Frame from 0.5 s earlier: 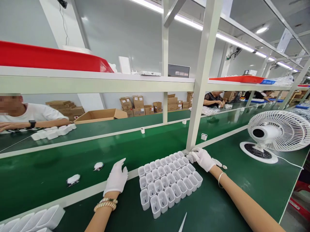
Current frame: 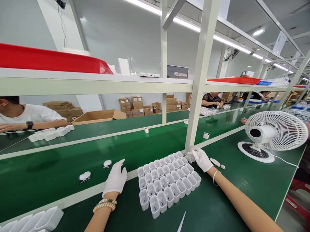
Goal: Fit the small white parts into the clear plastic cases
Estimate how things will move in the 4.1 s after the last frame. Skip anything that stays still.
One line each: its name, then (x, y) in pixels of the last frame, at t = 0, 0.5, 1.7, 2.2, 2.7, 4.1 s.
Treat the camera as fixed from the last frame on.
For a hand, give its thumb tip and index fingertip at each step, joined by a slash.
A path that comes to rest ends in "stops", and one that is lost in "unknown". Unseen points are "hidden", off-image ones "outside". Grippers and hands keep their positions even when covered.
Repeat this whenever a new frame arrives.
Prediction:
clear plastic case: (144, 199) (144, 199) (144, 199) (144, 203) (126, 205) (129, 216)
small white part: (108, 163) (108, 163) (108, 163) (134, 152) (118, 156) (130, 201)
left hand: (123, 166)/(123, 160) (123, 167)/(124, 160) (140, 212)/(142, 197) (142, 214)/(144, 207) (135, 202)/(133, 193) (124, 219)/(139, 208)

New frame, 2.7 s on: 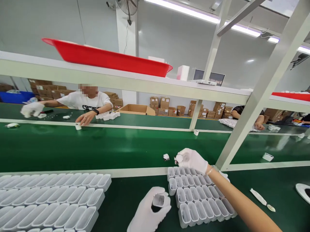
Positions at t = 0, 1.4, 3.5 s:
clear plastic case: (158, 202) (166, 214) outside
small white part: (179, 158) (180, 199) (175, 227)
left hand: (167, 203)/(164, 192) (165, 218)/(173, 212) outside/(174, 223)
right hand: (175, 162)/(178, 158) (179, 228)/(184, 219) (177, 201)/(172, 185)

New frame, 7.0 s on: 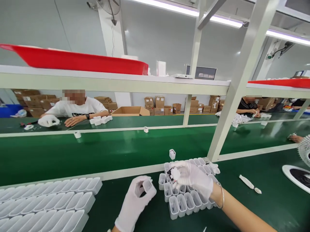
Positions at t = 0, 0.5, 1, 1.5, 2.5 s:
clear plastic case: (148, 189) (156, 197) (156, 197) (156, 199) (159, 204)
small white part: (175, 174) (165, 194) (165, 194) (165, 195) (163, 203)
left hand: (153, 188)/(148, 180) (158, 202)/(159, 186) (159, 202)/(159, 186) (160, 203)/(161, 188) (159, 207)/(161, 192)
right hand: (174, 179)/(169, 170) (165, 203)/(162, 188) (166, 202)/(161, 189) (166, 200)/(161, 195) (161, 221)/(159, 179)

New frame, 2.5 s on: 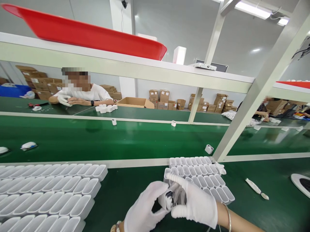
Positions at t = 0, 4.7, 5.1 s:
clear plastic case: (166, 200) (214, 150) (214, 150)
small white part: (170, 199) (213, 150) (213, 150)
left hand: (165, 202)/(168, 188) (162, 180)/(162, 187) (160, 185)/(164, 171)

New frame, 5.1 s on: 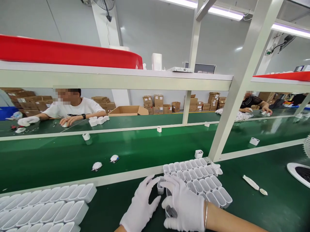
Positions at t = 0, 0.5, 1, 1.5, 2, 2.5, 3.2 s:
clear plastic case: (160, 186) (157, 188) (154, 189) (150, 184) (153, 191) (154, 193) (152, 195)
small white part: (114, 158) (114, 158) (114, 158) (128, 152) (143, 191) (150, 191) (149, 192)
left hand: (154, 196)/(158, 179) (156, 195)/(159, 195) (155, 193)/(157, 186) (154, 191)/(152, 175) (155, 194)/(156, 180) (155, 198)/(157, 182) (154, 200)/(156, 184)
right hand: (164, 227)/(166, 214) (170, 209)/(159, 193) (140, 166)/(137, 163) (132, 155)/(134, 153) (158, 199)/(160, 184) (160, 200)/(159, 190) (157, 198)/(158, 185)

